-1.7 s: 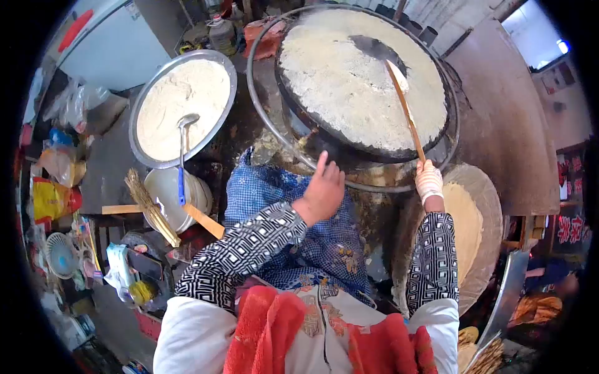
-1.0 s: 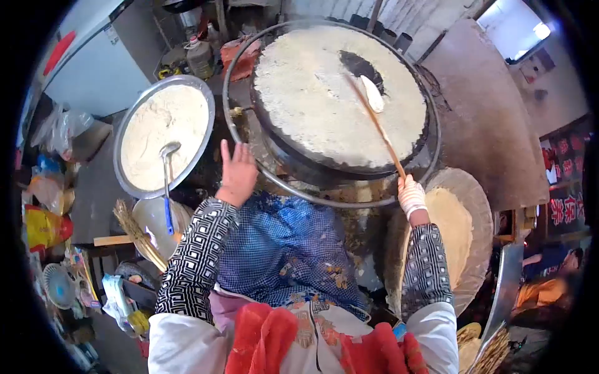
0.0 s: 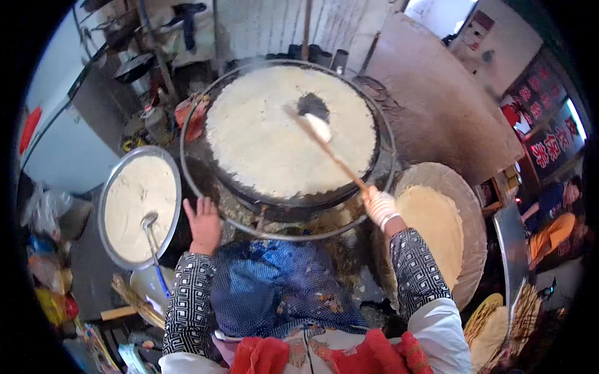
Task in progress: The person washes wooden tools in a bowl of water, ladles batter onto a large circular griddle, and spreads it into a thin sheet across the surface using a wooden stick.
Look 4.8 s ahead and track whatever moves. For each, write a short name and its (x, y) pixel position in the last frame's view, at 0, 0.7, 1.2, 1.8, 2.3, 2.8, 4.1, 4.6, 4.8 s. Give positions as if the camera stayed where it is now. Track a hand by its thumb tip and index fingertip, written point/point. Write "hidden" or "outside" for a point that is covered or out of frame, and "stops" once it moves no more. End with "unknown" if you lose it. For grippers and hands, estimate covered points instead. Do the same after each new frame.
short wooden spreading stick: (328, 150) (349, 157) (348, 159) (341, 158) (339, 151) (327, 157) (335, 186) (330, 159) (333, 168)
left hand: (214, 216)/(211, 202) (234, 242)/(232, 220) (214, 221)/(203, 196) (236, 236)/(230, 213) (266, 244)/(267, 230) (287, 236)/(286, 232) (252, 229)/(250, 227) (177, 258)/(161, 246) (171, 278)/(157, 266)
right hand: (367, 194)/(371, 196) (369, 197)/(373, 202) (366, 198)/(371, 201) (363, 195)/(366, 199) (367, 192)/(372, 194) (367, 198)/(373, 197) (340, 233)/(340, 220) (348, 205)/(345, 196) (349, 208)/(347, 195)

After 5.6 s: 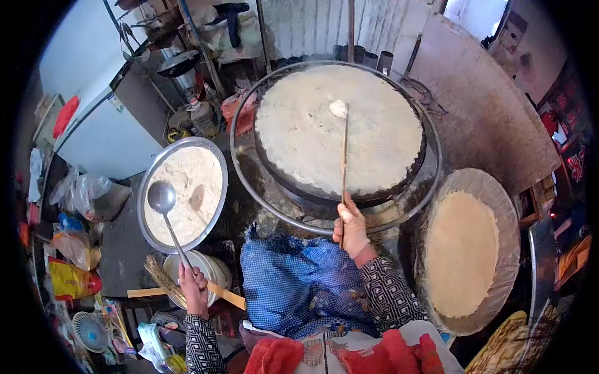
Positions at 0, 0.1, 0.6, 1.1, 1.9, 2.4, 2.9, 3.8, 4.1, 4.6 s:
short wooden spreading stick: (345, 159) (341, 164) (354, 176) (315, 133) (393, 157) (324, 154) (382, 151) (307, 169) (401, 157) (336, 151)
metal ladle with blue handle: (173, 234) (176, 212) (304, 117) (306, 130) (195, 224) (195, 235) stops
left hand: (190, 265)/(183, 256) (192, 256)/(187, 245) (299, 158)/(292, 140) (323, 158)/(321, 155) (195, 244)/(193, 245) (240, 191)/(235, 176) (298, 224)/(281, 207) (337, 250)/(337, 234) (269, 213)/(262, 190) (344, 246)/(340, 231)
right hand: (341, 204)/(346, 192) (340, 200)/(342, 190) (333, 228)/(341, 214) (307, 194)/(308, 185) (410, 210)/(413, 196) (341, 211)/(339, 198) (392, 204)/(392, 192) (338, 230)/(335, 217) (400, 213)/(401, 203) (367, 208)/(364, 192)

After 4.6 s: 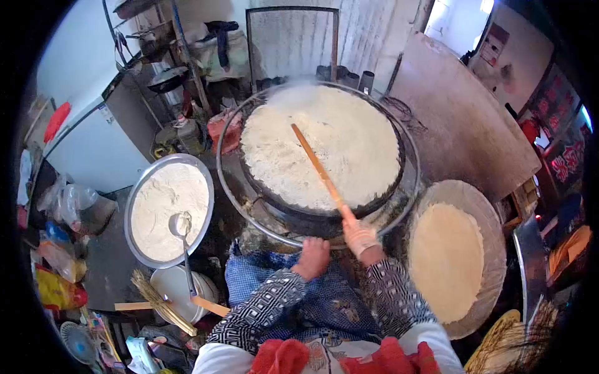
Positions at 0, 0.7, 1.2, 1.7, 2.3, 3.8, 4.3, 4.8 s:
short wooden spreading stick: (318, 168) (297, 189) (377, 163) (347, 178) (395, 131) (202, 309) stops
long wooden spreading stick: (211, 306) (211, 306) (211, 306) (211, 306) (211, 306) (214, 330) (294, 267) (390, 232)
large round griddle with metal ring: (320, 150) (320, 151) (335, 145) (311, 152) (329, 162) (323, 151) stops
left hand: (329, 259)/(324, 244) (305, 254)/(298, 242) (343, 251)/(341, 249) (257, 244)/(257, 236) (232, 200)/(231, 198) (294, 354)/(294, 350) (300, 303)/(286, 271) (376, 233)/(377, 204)
right hand: (349, 222)/(346, 206) (321, 246)/(319, 232) (388, 214)/(388, 212) (381, 223)/(391, 231) (408, 164)/(408, 157) (302, 315)/(315, 326) (351, 344)/(346, 327) (389, 297)/(389, 281)

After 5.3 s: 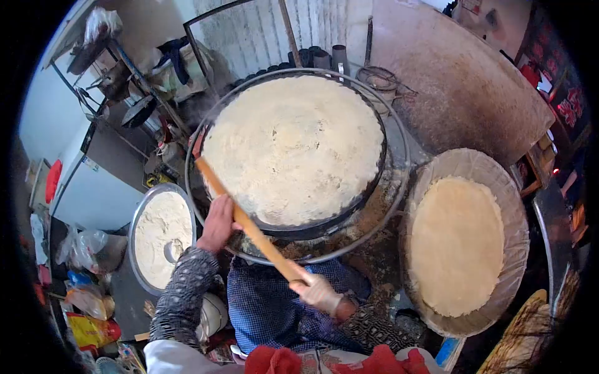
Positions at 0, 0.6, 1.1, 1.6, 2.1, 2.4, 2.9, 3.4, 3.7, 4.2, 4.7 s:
long wooden spreading stick: (249, 224) (283, 204) (390, 164) (295, 198) (263, 202) (241, 207) (383, 229) (289, 227) (255, 244) (331, 159) (280, 225)
left hand: (243, 226)/(230, 197) (280, 193)/(272, 175) (391, 168)/(383, 142) (297, 202)/(280, 177) (228, 253)/(215, 235) (272, 269)/(263, 261) (382, 232)/(380, 191) (285, 219)/(272, 199) (253, 255)/(233, 218) (328, 156)/(314, 140) (275, 230)/(251, 219)
right hand: (292, 285)/(292, 261) (312, 269)/(311, 249) (414, 238)/(415, 220) (342, 270)/(335, 251) (291, 281)/(289, 258) (276, 279)/(275, 255) (376, 323)/(388, 301) (337, 299)/(330, 283) (317, 321)/(314, 296) (368, 227)/(365, 210) (348, 278)/(343, 257)

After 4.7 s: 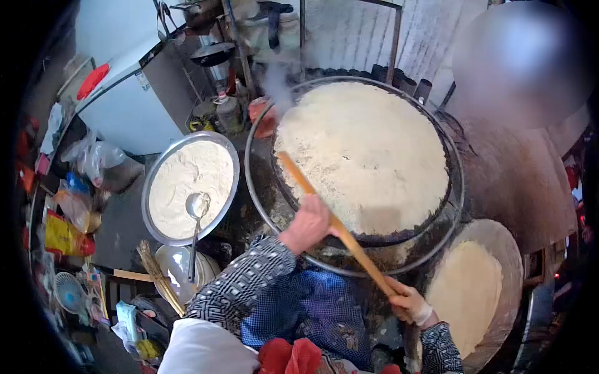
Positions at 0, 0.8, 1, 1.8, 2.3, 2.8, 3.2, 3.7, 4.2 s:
long wooden spreading stick: (337, 226) (366, 236) (357, 231) (369, 230) (461, 235) (403, 188) (307, 218) (411, 257) (302, 226)
large round griddle with metal ring: (361, 159) (361, 157) (377, 164) (366, 160) stops
left hand: (338, 231)/(315, 210) (307, 256)/(303, 245) (343, 315)/(345, 294) (366, 211)/(371, 197) (454, 232)/(468, 206) (396, 184)/(395, 166) (301, 213)/(297, 187) (409, 253)/(415, 230) (290, 222)/(286, 196)
right hand: (390, 299)/(387, 279) (366, 311)/(371, 293) (359, 311)/(361, 294) (371, 309)/(369, 291) (437, 311)/(444, 299) (421, 260)/(417, 248) (340, 295)/(344, 272) (399, 337)/(395, 322) (334, 304)/(341, 281)

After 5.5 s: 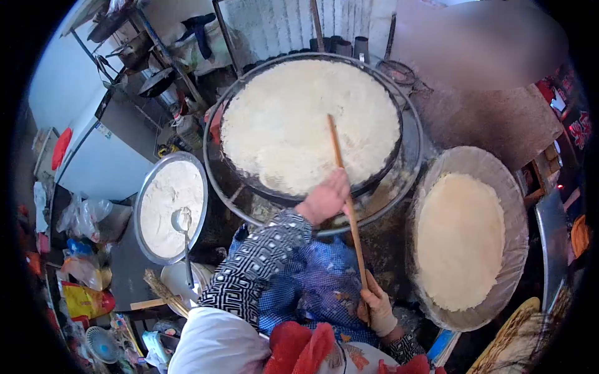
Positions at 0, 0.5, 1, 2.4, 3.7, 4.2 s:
long wooden spreading stick: (350, 206) (277, 207) (353, 149) (267, 200) (325, 146) (363, 178)
left hand: (349, 207)/(347, 181) (276, 222)/(263, 183) (349, 147)/(346, 127) (237, 207)/(223, 182) (322, 143)/(317, 128) (364, 182)/(358, 144)
right hand: (363, 291)/(366, 275) (322, 289)/(324, 267) (372, 216)/(372, 202) (314, 273)/(316, 248) (362, 213)/(357, 203) (373, 282)/(387, 260)

